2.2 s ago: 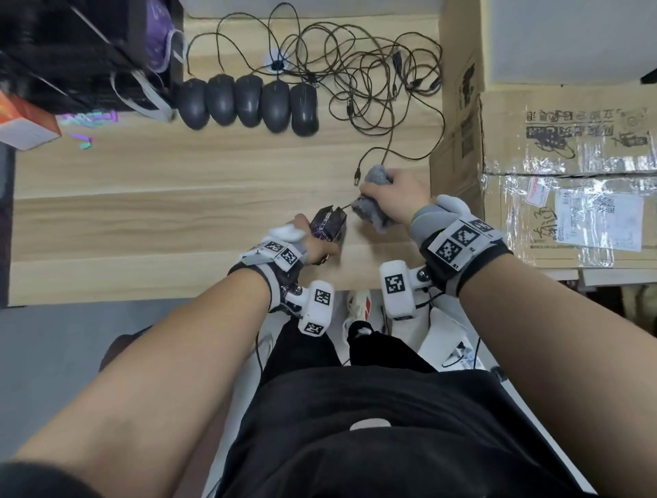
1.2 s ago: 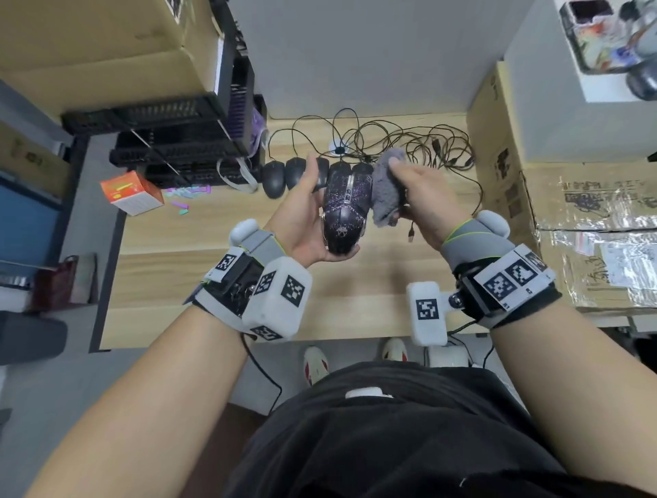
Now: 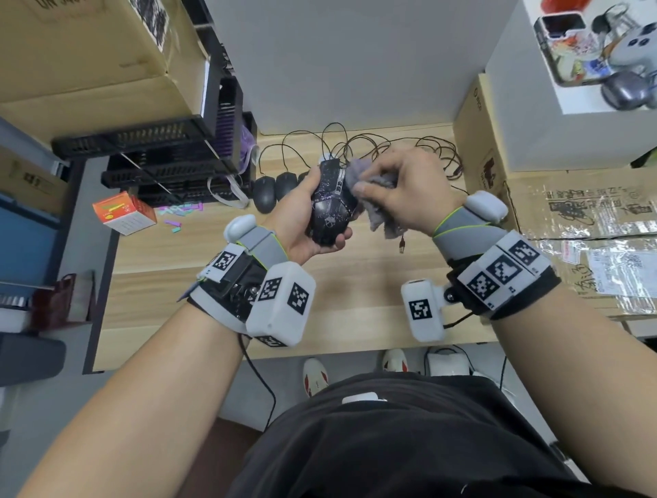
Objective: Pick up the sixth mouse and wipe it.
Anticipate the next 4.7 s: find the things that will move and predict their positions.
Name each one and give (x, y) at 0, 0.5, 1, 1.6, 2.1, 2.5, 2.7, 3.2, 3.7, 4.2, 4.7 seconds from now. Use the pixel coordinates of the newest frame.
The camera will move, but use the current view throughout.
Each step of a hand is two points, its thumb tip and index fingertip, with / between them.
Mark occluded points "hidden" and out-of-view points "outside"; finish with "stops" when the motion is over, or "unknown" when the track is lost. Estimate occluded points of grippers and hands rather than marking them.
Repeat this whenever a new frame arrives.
black wired gaming mouse: (331, 203) (324, 198) (332, 201) (325, 210) (332, 199) (322, 196) (322, 189) (322, 179) (319, 172) stops
grey cleaning cloth: (372, 197) (363, 198) (344, 151) (333, 180) (351, 162) (341, 181) (340, 179) (352, 187) (347, 194) (334, 221) (361, 190)
left hand: (317, 164)/(355, 196) (315, 157)/(348, 186) (310, 155)/(350, 186) (303, 155)/(346, 185) (307, 153)/(348, 183) (299, 150)/(343, 171) (301, 148)/(340, 165) (298, 148)/(331, 159) (308, 152)/(329, 159) (306, 156)/(322, 158) (309, 153)/(328, 153)
right hand: (353, 185)/(359, 180) (340, 187)/(339, 175) (344, 166)/(330, 153) (336, 185)/(322, 178) (347, 160)/(335, 147) (342, 184)/(331, 183) (340, 180)/(327, 175) (338, 181)/(338, 170) (325, 192)/(322, 184) (325, 234)/(317, 229) (344, 185)/(347, 173)

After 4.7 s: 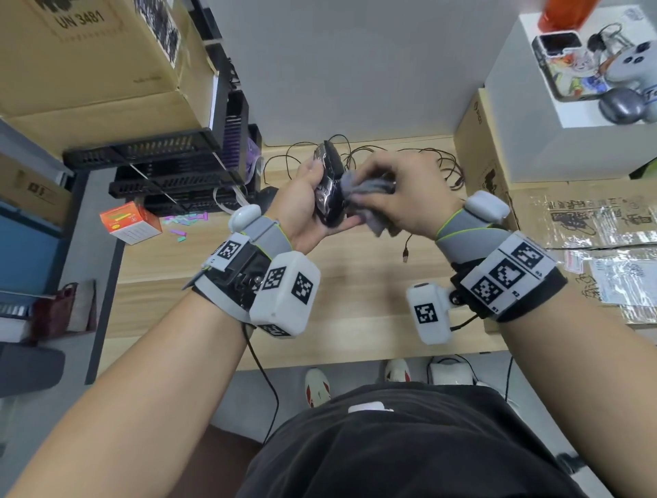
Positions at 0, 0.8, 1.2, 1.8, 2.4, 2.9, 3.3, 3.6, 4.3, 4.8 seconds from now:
black wired gaming mouse: (330, 185) (330, 190) (332, 187) (336, 185) (335, 187) (336, 187) (340, 189) (342, 188) (342, 185) (338, 189)
grey cleaning cloth: (370, 201) (394, 203) (363, 183) (361, 228) (369, 222) (368, 223) (365, 226) (377, 230) (367, 226) (360, 225)
left hand: (317, 166)/(335, 165) (313, 172)/(338, 176) (318, 166)/(344, 167) (322, 162)/(347, 161) (320, 164)/(345, 159) (321, 163)/(347, 168) (328, 164)/(351, 171) (333, 162)/(351, 169) (332, 159)/(353, 165) (334, 162)/(356, 166)
right hand: (353, 197)/(356, 185) (399, 156)/(390, 152) (360, 195)/(384, 183) (355, 192)/(346, 182) (358, 194)/(359, 164) (359, 184)/(352, 170) (355, 188)/(354, 183) (354, 182)/(359, 181) (358, 187)/(358, 181) (347, 185)/(345, 184)

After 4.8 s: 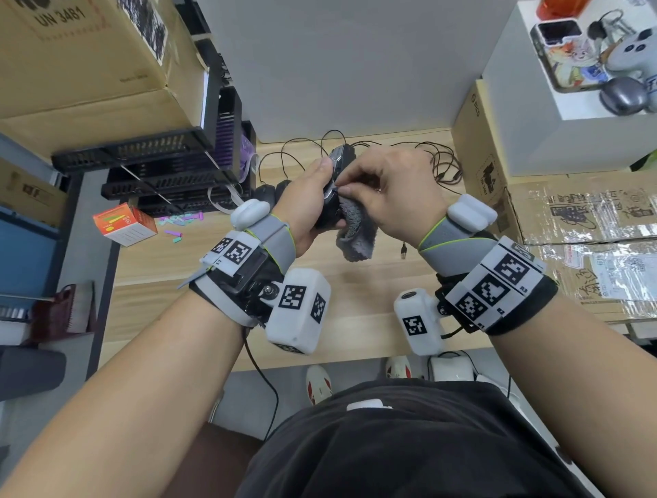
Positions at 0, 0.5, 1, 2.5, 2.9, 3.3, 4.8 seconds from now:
black wired gaming mouse: (332, 188) (336, 194) (329, 211) (337, 184) (339, 180) (344, 174) (332, 172)
grey cleaning cloth: (355, 226) (360, 235) (356, 228) (360, 219) (364, 221) (358, 223) (356, 205)
left hand: (327, 161)/(350, 164) (326, 167)/(346, 170) (336, 165)/(358, 172) (327, 157)/(348, 158) (328, 155)/(352, 157) (337, 151)/(355, 151) (324, 151)/(347, 157)
right hand: (341, 185)/(339, 183) (349, 192)/(348, 192) (329, 188)/(331, 186) (351, 181)/(349, 177) (348, 177)/(357, 171) (348, 183)/(358, 193) (346, 179)/(355, 185)

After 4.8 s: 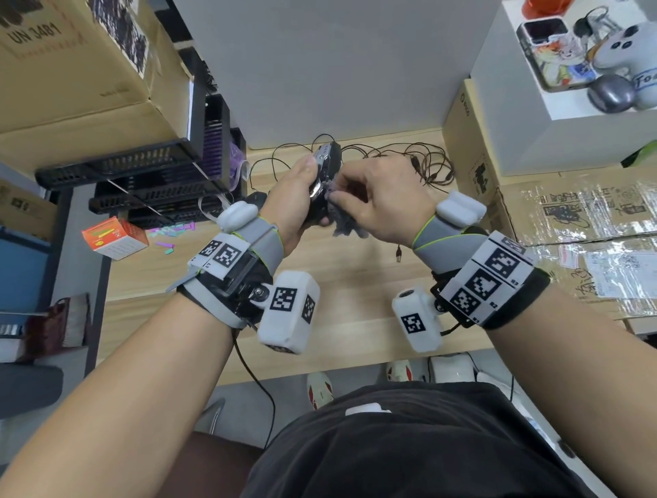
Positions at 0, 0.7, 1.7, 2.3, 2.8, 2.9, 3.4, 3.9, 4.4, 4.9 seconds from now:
black wired gaming mouse: (321, 183) (327, 183) (333, 188) (326, 181) (336, 175) (339, 173) (339, 168) (337, 170) (335, 174) (329, 175)
grey cleaning cloth: (346, 216) (350, 209) (383, 221) (361, 244) (380, 219) (382, 226) (376, 222) (370, 240) (372, 232) (362, 231)
left hand: (312, 162)/(336, 167) (315, 157)/(338, 168) (323, 148)/(358, 175) (314, 148)/(339, 162) (316, 142)/(346, 157) (323, 138)/(351, 157) (323, 132)/(346, 150) (324, 136)/(340, 156) (320, 139)/(335, 162) (317, 141)/(330, 163)
right hand: (335, 190)/(345, 196) (344, 180)/(349, 185) (374, 156)/(383, 155) (341, 187)/(337, 183) (371, 165)/(379, 167) (362, 174)/(370, 170) (360, 190)/(357, 177) (348, 184)/(354, 181) (348, 185)/(348, 183) (345, 191)/(342, 186)

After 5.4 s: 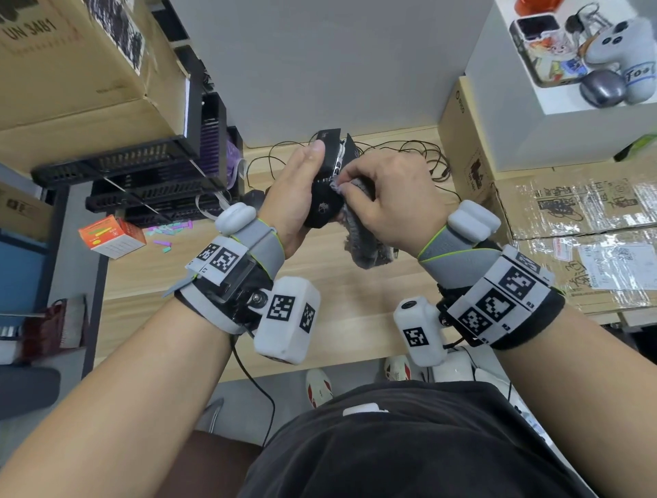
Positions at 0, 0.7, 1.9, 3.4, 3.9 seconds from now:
grey cleaning cloth: (364, 234) (360, 217) (372, 215) (363, 199) (352, 219)
left hand: (318, 145)/(334, 161) (314, 133)/(332, 153) (313, 138)/(330, 152) (332, 145)/(338, 158) (343, 150)/(340, 153)
right hand: (342, 184)/(339, 185) (339, 175)/(338, 173) (362, 163)/(361, 158) (343, 166)/(363, 158) (348, 185)/(364, 191)

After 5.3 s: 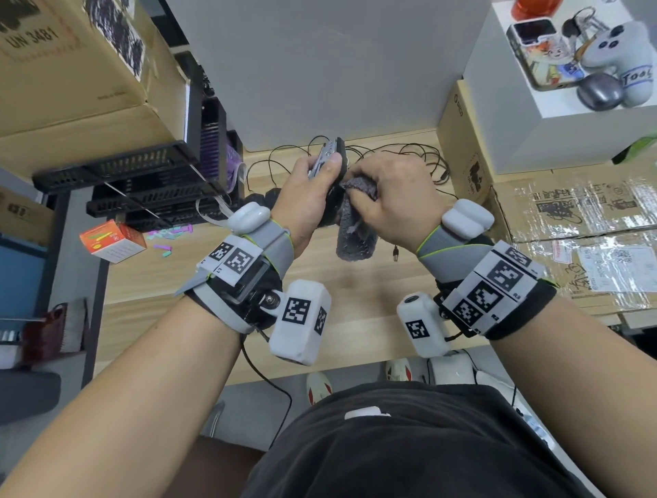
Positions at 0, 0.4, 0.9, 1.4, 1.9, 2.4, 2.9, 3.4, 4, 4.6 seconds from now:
grey cleaning cloth: (355, 224) (352, 221) (352, 230) (352, 224) (344, 218) (349, 218) (358, 208) (353, 222) (359, 220) (370, 212)
left hand: (337, 152)/(336, 165) (316, 156)/(333, 170) (317, 156)/(336, 170) (321, 157)/(338, 168) (316, 146)/(333, 164) (320, 150)/(336, 165) (312, 147)/(328, 164) (320, 148)/(336, 165) stops
right hand: (351, 189)/(347, 184) (348, 188)/(343, 183) (348, 191)/(342, 187) (345, 191)/(339, 186) (334, 180)/(341, 177) (341, 177)/(346, 177) (344, 165)/(350, 168) (354, 173)/(356, 174) (345, 182)/(341, 179) (369, 174)/(368, 172)

